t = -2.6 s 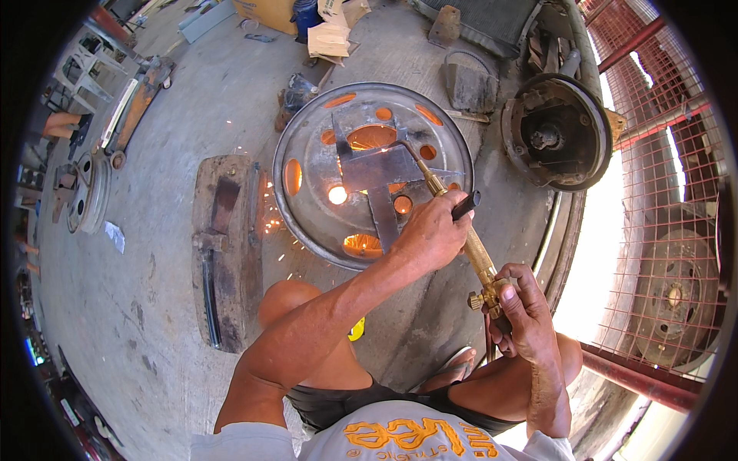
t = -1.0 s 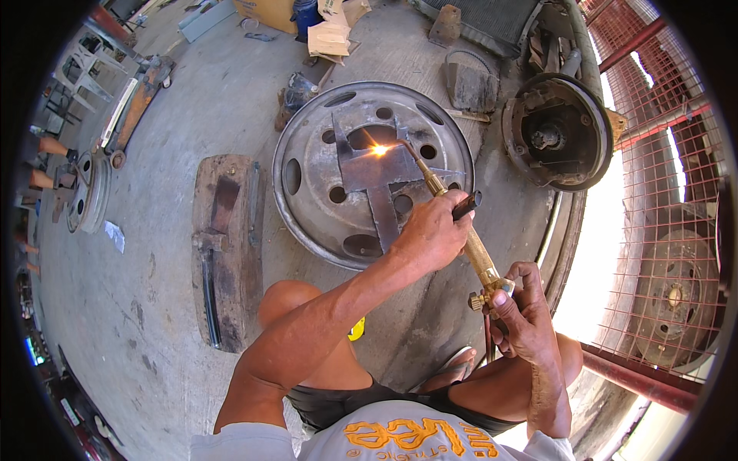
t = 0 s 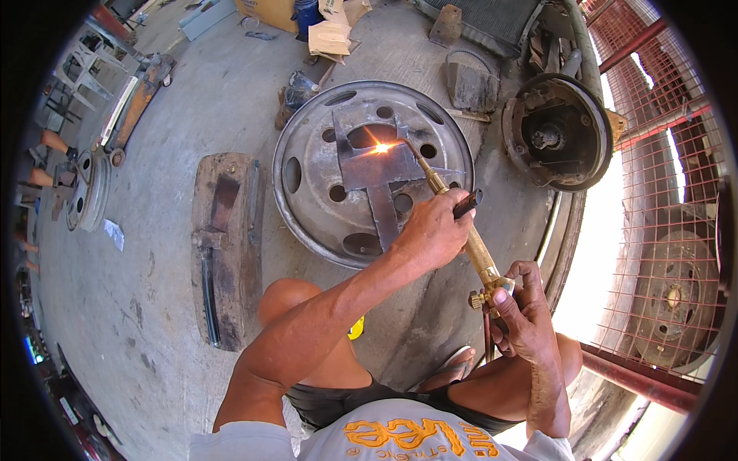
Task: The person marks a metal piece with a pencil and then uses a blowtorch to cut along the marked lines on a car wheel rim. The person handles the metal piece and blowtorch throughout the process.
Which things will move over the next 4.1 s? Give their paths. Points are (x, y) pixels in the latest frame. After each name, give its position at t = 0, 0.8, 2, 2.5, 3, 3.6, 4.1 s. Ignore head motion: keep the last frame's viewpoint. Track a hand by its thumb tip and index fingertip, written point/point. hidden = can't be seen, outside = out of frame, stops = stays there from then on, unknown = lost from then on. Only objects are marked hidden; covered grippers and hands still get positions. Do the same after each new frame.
left hand: (473, 210)/(463, 206) (471, 209)/(462, 218) (467, 212)/(457, 222) (466, 210)/(457, 210) (466, 209)/(456, 205) stops

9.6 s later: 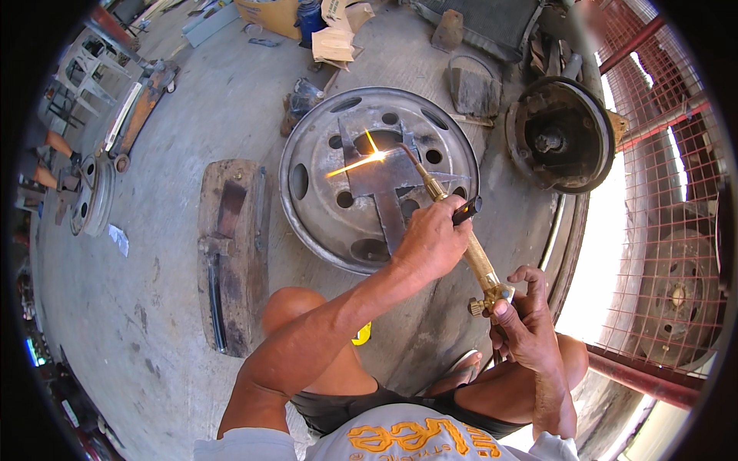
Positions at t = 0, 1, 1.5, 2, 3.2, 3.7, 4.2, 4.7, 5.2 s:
right hand: (496, 301)/(510, 278) (497, 298)/(506, 287) (497, 298)/(505, 286) (497, 297)/(506, 285) (502, 293)/(501, 285) (506, 290)/(497, 285) (505, 290)/(495, 285) (501, 291)/(494, 285) (492, 297)/(503, 284)

